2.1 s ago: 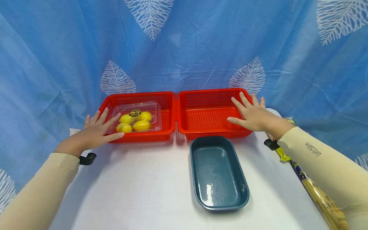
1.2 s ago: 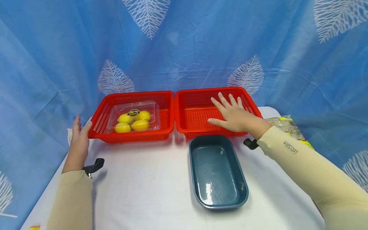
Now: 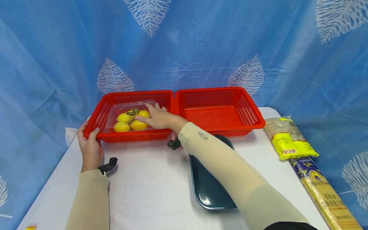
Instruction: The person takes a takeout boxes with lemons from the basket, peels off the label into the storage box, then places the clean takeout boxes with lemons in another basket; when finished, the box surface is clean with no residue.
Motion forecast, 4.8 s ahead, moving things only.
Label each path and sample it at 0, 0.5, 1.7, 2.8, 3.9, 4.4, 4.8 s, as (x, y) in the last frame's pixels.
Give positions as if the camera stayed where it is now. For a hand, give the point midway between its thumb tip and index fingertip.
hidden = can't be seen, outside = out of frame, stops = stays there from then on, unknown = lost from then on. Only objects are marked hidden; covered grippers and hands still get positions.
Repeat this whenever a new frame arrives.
clear plastic takeout box of lemons: (133, 117) (132, 116) (132, 116) (132, 107) (128, 132) (131, 147) (138, 157)
black and yellow label sticker: (133, 112) (133, 112) (132, 111) (132, 100) (128, 123) (132, 138) (138, 148)
right hand: (141, 111) (146, 109) (149, 109) (152, 100) (156, 121) (160, 137) (167, 148)

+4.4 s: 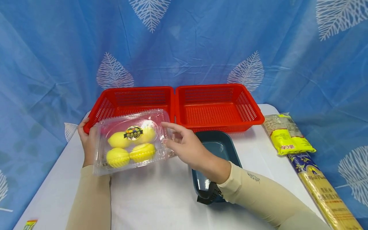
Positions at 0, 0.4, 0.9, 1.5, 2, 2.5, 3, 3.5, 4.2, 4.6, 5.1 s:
clear plastic takeout box of lemons: (133, 142) (139, 152) (147, 162) (149, 165) stops
black and yellow label sticker: (133, 133) (139, 143) (147, 154) (148, 157) stops
left hand: (93, 120) (93, 120) (92, 120) (93, 120) (92, 120) (93, 119) (92, 118) (88, 119) (113, 150) (129, 162) (129, 163)
right hand: (162, 132) (169, 143) (174, 154) (174, 157) (172, 161) stops

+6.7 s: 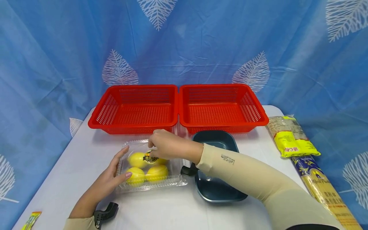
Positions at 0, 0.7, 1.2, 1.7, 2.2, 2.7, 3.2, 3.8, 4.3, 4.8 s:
black and yellow label sticker: (150, 157) (150, 159) (147, 164) (161, 163) (194, 153) (205, 155) (213, 160) stops
right hand: (151, 153) (151, 158) (149, 158) (164, 159) (198, 150) (209, 151) (215, 155) (214, 149) (218, 134) (236, 123)

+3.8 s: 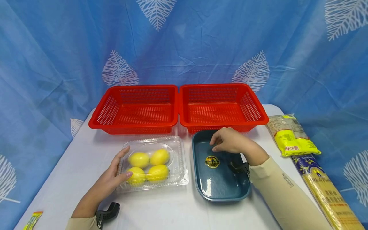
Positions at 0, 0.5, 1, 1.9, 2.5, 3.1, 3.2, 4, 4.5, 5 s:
clear plastic takeout box of lemons: (151, 164) (151, 164) (151, 164) (151, 164) (152, 164) (153, 162) (152, 162) (147, 140) (163, 119) (181, 104)
right hand: (214, 148) (218, 133) (236, 122) (259, 120) stops

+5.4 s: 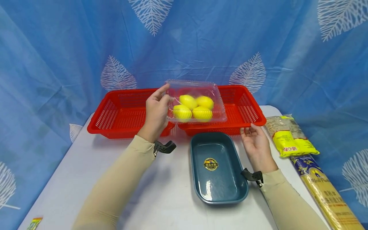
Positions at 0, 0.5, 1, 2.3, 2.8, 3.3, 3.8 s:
clear plastic takeout box of lemons: (194, 102) (209, 101) (212, 106) (218, 112) stops
left hand: (171, 89) (190, 88) (196, 92) (201, 106) (201, 107) (200, 104) (183, 101)

